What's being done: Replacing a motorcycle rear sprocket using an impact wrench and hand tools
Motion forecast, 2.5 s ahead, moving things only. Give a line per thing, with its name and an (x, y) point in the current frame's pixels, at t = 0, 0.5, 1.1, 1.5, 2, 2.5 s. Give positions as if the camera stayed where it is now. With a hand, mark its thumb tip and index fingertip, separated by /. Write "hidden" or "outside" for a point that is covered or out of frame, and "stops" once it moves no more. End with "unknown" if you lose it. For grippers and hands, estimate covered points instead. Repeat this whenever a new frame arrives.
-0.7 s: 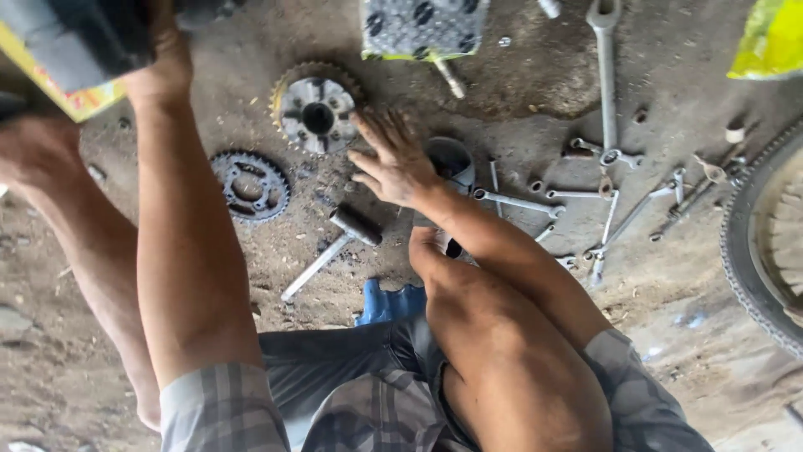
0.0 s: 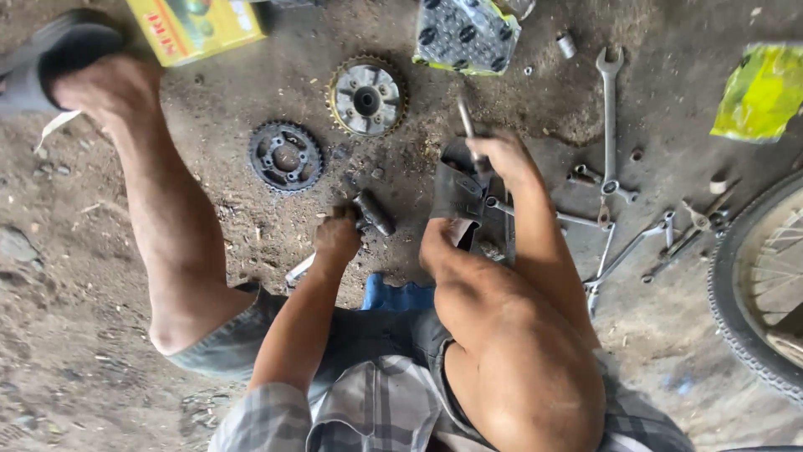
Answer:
metal hammer with tubular head: (351, 227) (340, 211) (240, 212) (308, 156) (336, 119) (337, 129)
short metal punch rod: (469, 128) (397, 100) (368, 102) hidden hidden hidden
left hand: (356, 231)/(346, 210) (331, 214)/(333, 201) (281, 219)/(272, 207) (322, 183)/(306, 142) (340, 153)/(325, 103) (340, 161)/(323, 118)
right hand: (472, 139)/(470, 142) (384, 106)/(387, 99) (368, 107)/(360, 93) (365, 117)/(364, 106) (368, 118)/(370, 112) (362, 118)/(363, 103)

